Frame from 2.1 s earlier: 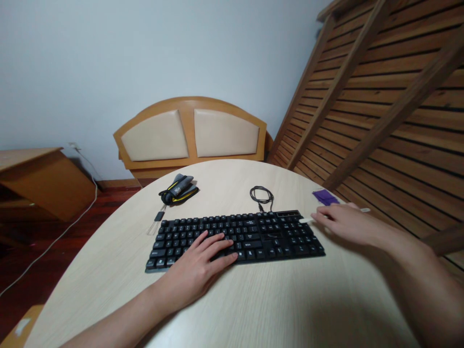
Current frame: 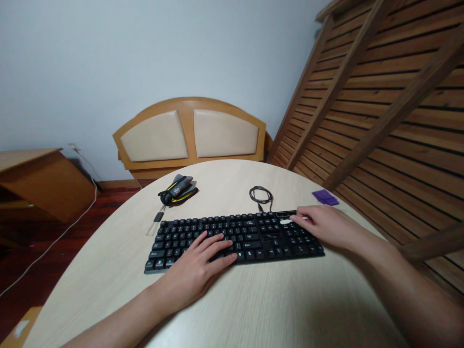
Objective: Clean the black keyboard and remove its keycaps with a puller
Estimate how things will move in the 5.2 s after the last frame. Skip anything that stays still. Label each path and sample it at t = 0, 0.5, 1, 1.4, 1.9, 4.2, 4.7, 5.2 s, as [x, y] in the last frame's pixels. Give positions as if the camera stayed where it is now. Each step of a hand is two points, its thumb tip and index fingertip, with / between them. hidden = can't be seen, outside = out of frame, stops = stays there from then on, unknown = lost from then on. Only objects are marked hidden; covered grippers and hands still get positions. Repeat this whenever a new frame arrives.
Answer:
white toothbrush: [301, 219] [310, 218] [306, 217] [304, 214] [305, 214] [313, 217] [305, 219] [315, 219]
right hand: [291, 217]/[306, 228] [298, 216]/[310, 222] [296, 216]/[306, 222] [292, 212]/[303, 218] [294, 212]/[305, 219] [305, 216]/[328, 224] [295, 217]/[310, 225] [305, 216]/[326, 225]

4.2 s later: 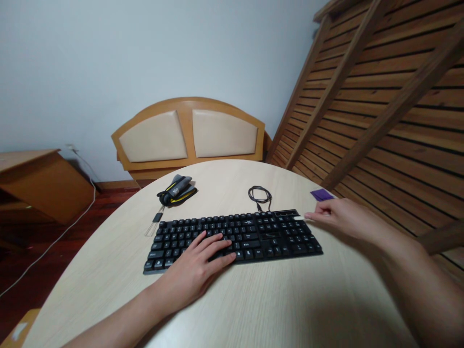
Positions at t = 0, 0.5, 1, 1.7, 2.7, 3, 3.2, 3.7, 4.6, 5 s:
white toothbrush: [312, 217] [304, 219] [314, 218] [313, 216] [302, 217] [294, 219] [289, 220] [276, 221] [277, 220] [269, 222]
right hand: [304, 215]/[327, 223] [294, 217]/[309, 224] [304, 215]/[325, 224] [304, 215]/[324, 223] [291, 216]/[303, 220] [287, 217]/[294, 222] [286, 218]/[291, 223] [282, 222]/[275, 224] [284, 221]/[275, 223] [281, 224]/[267, 225]

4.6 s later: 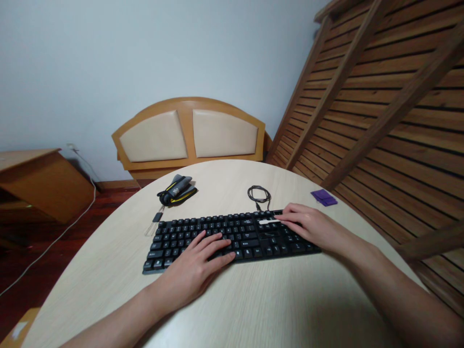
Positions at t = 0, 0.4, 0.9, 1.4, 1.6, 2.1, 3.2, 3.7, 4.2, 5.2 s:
white toothbrush: [277, 220] [268, 222] [262, 223] [269, 222] [278, 221] [281, 211] [286, 219] [277, 221] [272, 224] [259, 227]
black wired keyboard: [233, 238] [233, 238] [233, 238] [233, 238] [233, 238] [233, 238] [232, 238] [241, 239] [252, 239] [257, 240]
left hand: [216, 265]/[236, 256] [216, 264]/[236, 256] [216, 265]/[237, 256] [216, 264]/[237, 256] [216, 265]/[236, 256] [215, 265]/[236, 256] [189, 236]/[184, 220] [191, 237]/[187, 221] [199, 241]/[197, 224] [201, 244]/[199, 225]
right hand: [284, 221]/[274, 223] [281, 224]/[266, 225] [277, 224]/[263, 225] [283, 222]/[269, 224] [289, 220]/[277, 222] [292, 216]/[281, 217] [296, 218]/[285, 221] [288, 221]/[276, 224] [285, 224]/[272, 227] [273, 228]/[258, 228]

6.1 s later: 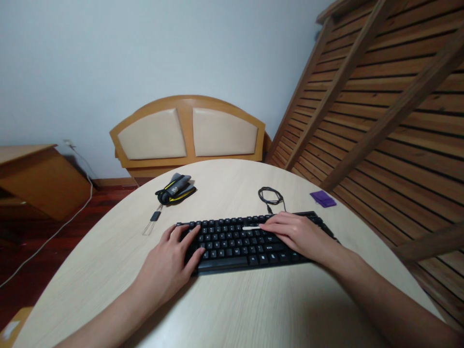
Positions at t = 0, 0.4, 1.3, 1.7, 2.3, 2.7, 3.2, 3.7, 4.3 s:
white toothbrush: [259, 227] [269, 226] [271, 225] [253, 229] [260, 229] [281, 224] [266, 228] [251, 233] [243, 265]
left hand: [200, 246]/[199, 226] [200, 246]/[199, 227] [200, 246]/[199, 226] [200, 246]/[198, 227] [200, 246]/[199, 227] [200, 247]/[199, 227] [200, 245]/[199, 227] [201, 246]/[199, 228] [232, 294]/[241, 274]
right hand: [273, 229]/[261, 230] [283, 226]/[270, 230] [286, 225]/[272, 230] [267, 234]/[252, 234] [275, 230]/[263, 232] [294, 222]/[284, 227] [280, 228]/[269, 231] [263, 236]/[251, 236] [236, 266]/[239, 261]

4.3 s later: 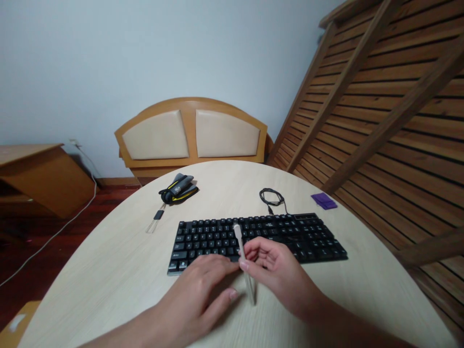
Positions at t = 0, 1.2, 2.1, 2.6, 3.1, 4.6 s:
white toothbrush: [244, 262] [216, 231] [217, 231] [209, 231] [201, 231] [174, 234]
left hand: [233, 290]/[242, 271] [198, 234]/[208, 231] [191, 235]/[211, 228] [186, 233]/[204, 228] [180, 234]/[198, 228] [167, 233]/[165, 242]
right hand: [238, 263]/[241, 258] [266, 265]/[254, 222] stops

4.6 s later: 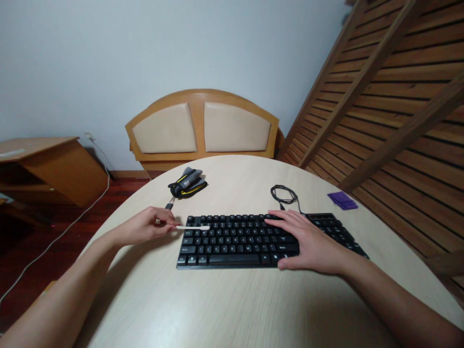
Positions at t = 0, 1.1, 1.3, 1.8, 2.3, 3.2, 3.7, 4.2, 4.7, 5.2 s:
white toothbrush: [184, 228] [169, 230] [166, 230] [176, 229] [188, 229] [214, 230] [228, 231] [230, 230] [205, 222] [183, 217]
left hand: [177, 227]/[175, 235] [164, 232]/[154, 234] [160, 233]/[149, 234] [173, 229]/[163, 236] [185, 228]/[177, 235] [196, 231]/[214, 226] [213, 235]/[226, 235] [207, 235]/[229, 232] [190, 225]/[201, 225] [175, 218]/[177, 220]
right hand: [278, 266]/[265, 223] [279, 266]/[265, 223] [278, 265]/[266, 223] [278, 266]/[265, 223] [277, 266]/[265, 222] [278, 268]/[265, 223] [278, 268]/[265, 222] [279, 270]/[265, 222] [278, 263]/[267, 220] [279, 257]/[269, 217]

